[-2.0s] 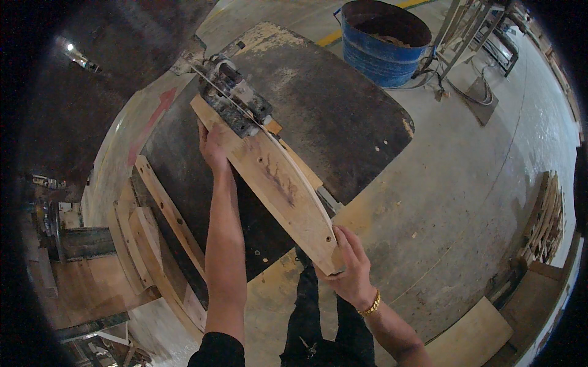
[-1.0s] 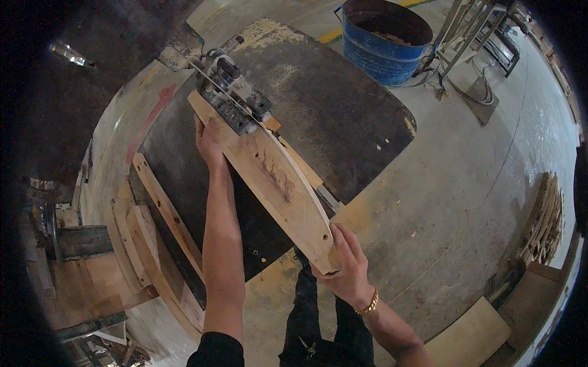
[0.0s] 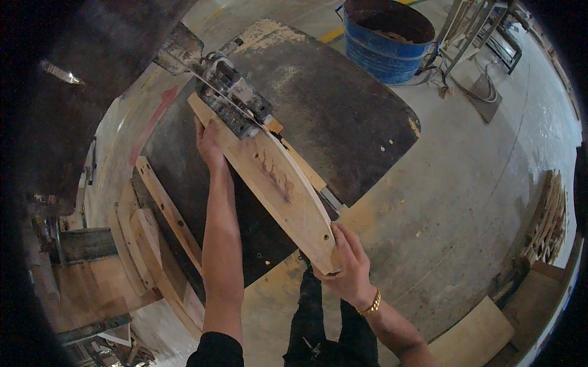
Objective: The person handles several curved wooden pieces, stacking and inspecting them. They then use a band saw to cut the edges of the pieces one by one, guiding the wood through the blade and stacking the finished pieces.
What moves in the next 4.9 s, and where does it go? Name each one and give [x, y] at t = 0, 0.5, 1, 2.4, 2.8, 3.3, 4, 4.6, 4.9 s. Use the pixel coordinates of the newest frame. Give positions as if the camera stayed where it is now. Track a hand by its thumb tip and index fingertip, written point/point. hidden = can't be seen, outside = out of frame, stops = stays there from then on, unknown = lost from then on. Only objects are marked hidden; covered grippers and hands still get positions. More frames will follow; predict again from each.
thick curved wooden block with dark knot: [268, 181] [267, 182] [270, 182] [264, 175] [260, 172] [267, 178] [264, 178] stops
right hand: [315, 263]/[332, 226] [316, 264]/[332, 227] [317, 264]/[334, 227] [312, 258]/[327, 218] [313, 252]/[326, 212] [323, 256]/[337, 221] [316, 258]/[330, 219] stops

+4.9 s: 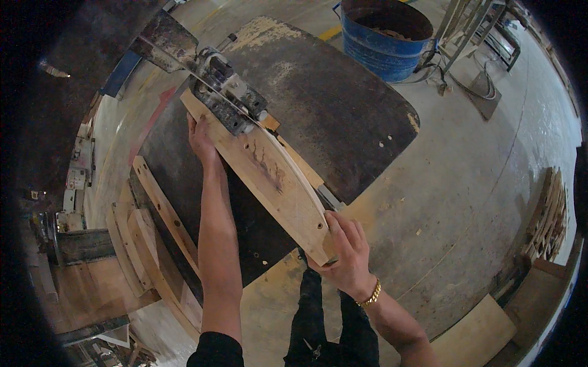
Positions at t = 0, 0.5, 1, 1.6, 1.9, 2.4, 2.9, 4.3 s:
right hand: [314, 254]/[327, 212] [313, 254]/[326, 210] [310, 253]/[324, 210] [311, 247]/[324, 206] [306, 251]/[321, 206] [305, 250]/[320, 204] [304, 244]/[318, 200] [306, 241]/[318, 199]

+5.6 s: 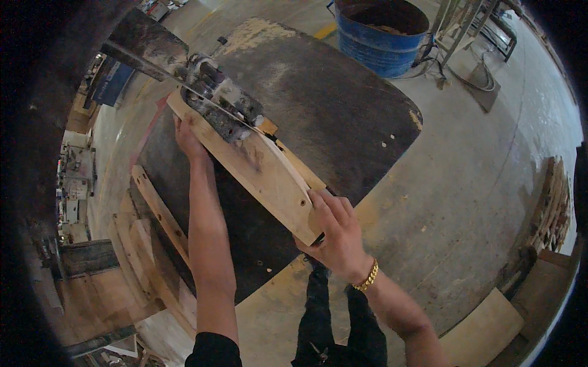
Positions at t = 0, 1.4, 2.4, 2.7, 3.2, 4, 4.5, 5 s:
thick curved wooden block with dark knot: [245, 163] [245, 164] [234, 155] [248, 164] [239, 157] [230, 153] [220, 145] [244, 215]
left hand: [186, 113]/[185, 103] [186, 115]/[183, 106] [179, 112]/[179, 101] [190, 117]/[186, 109] [184, 114]/[183, 105] [176, 109]/[179, 101] [169, 105]/[169, 96] [190, 165]/[188, 158]
right hand: [302, 235]/[311, 192] [302, 239]/[312, 192] [290, 217]/[299, 173] [305, 237]/[316, 195] [298, 227]/[307, 186] [287, 212]/[296, 171] [274, 196]/[295, 173] [304, 303]/[321, 262]

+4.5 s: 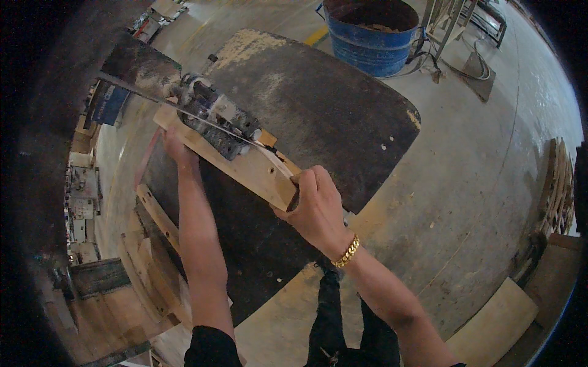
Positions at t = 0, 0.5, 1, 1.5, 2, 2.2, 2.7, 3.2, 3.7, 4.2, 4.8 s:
thick curved wooden block with dark knot: [225, 160] [252, 225] [271, 237] [267, 226] [254, 254] [278, 246] [256, 288] [257, 285] [254, 287] [228, 304] outside
narrow curved wooden slat with holes: [166, 230] [166, 230] [166, 230] [166, 230] [173, 242] [190, 233] [276, 294] [274, 284] [273, 289] [257, 311] outside
left hand: [172, 123]/[172, 114] [198, 180]/[195, 173] [317, 305]/[304, 283] [303, 303]/[303, 285] [291, 311]/[282, 287] [309, 307]/[300, 278] [287, 337]/[277, 314] [286, 338]/[275, 317] [279, 336]/[269, 313] [252, 338]/[238, 313] outside
right hand: [279, 205]/[298, 182] [316, 307]/[330, 266] [315, 294]/[320, 256] [200, 280]/[207, 248] [201, 284]/[201, 256] [206, 276]/[218, 248] [291, 309]/[295, 277] [287, 297]/[293, 270] [282, 300]/[287, 273] [282, 340]/[282, 306] outside

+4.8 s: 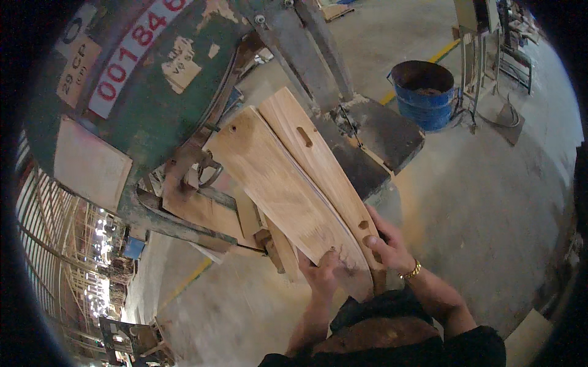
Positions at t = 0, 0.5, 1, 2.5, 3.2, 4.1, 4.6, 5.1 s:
thick curved wooden block with dark knot: [292, 206] [300, 200] [289, 202] [276, 129] [258, 119] [242, 129] [246, 139] [247, 145]
narrow curved wooden slat with holes: [334, 181] [344, 178] [345, 183] [326, 104] [328, 98] [331, 97] [329, 111] [328, 117]
left hand: [331, 251]/[313, 232] [340, 252]/[325, 231] [337, 255]/[318, 237] [263, 122]/[264, 95] [281, 159]/[248, 131] [311, 204]/[294, 178] [313, 213]/[286, 184] [314, 217]/[290, 191]
right hand: [365, 239]/[363, 206] [375, 242]/[375, 205] [369, 246]/[368, 212] [394, 91]/[365, 44] [385, 128]/[361, 79] [389, 193]/[376, 140] [382, 199]/[373, 151] [378, 205]/[371, 158]

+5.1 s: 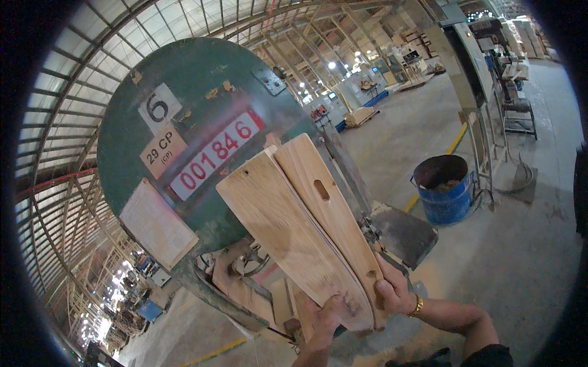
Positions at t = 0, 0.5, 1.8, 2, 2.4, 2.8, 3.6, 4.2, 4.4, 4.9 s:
thick curved wooden block with dark knot: [294, 246] [320, 293] [389, 293] [386, 289] [399, 281] [402, 278] [390, 274] [385, 272] stops
narrow curved wooden slat with holes: [345, 230] [379, 285] [335, 290] stops
left hand: [337, 296]/[321, 279] [328, 334]/[330, 320] [359, 279]/[351, 277] [356, 263]/[353, 261] [364, 255]/[363, 255] [367, 253]/[366, 252] [356, 246]/[354, 245] [352, 242]/[350, 241] stops
right hand: [378, 284]/[374, 255] [388, 311]/[388, 297] [422, 323]/[424, 317] [411, 333]/[426, 321] [428, 323]/[442, 312] [432, 318]/[447, 308] [415, 312]/[427, 298] [408, 309]/[421, 293] [408, 309]/[420, 291] [406, 307]/[417, 288]

